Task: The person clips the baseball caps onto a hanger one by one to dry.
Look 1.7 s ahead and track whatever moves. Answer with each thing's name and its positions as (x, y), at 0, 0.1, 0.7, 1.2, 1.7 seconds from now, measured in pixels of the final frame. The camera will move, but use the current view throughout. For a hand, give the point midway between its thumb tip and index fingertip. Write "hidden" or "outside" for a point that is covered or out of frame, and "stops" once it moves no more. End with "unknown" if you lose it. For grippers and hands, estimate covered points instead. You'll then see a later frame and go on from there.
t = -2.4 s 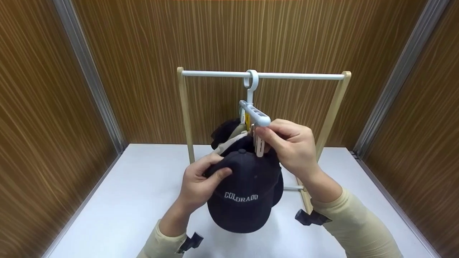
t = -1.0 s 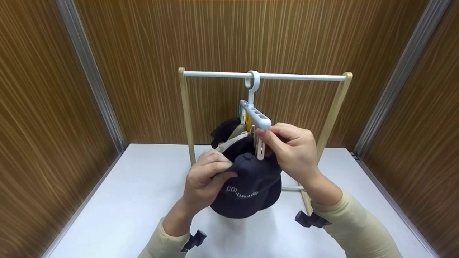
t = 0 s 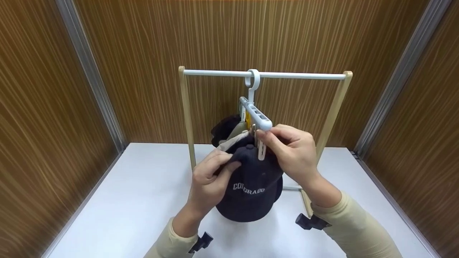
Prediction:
left hand: (244, 161) (244, 162) (244, 164) (238, 166) (224, 168)
right hand: (263, 133) (263, 134) (268, 142) (272, 154) (285, 161)

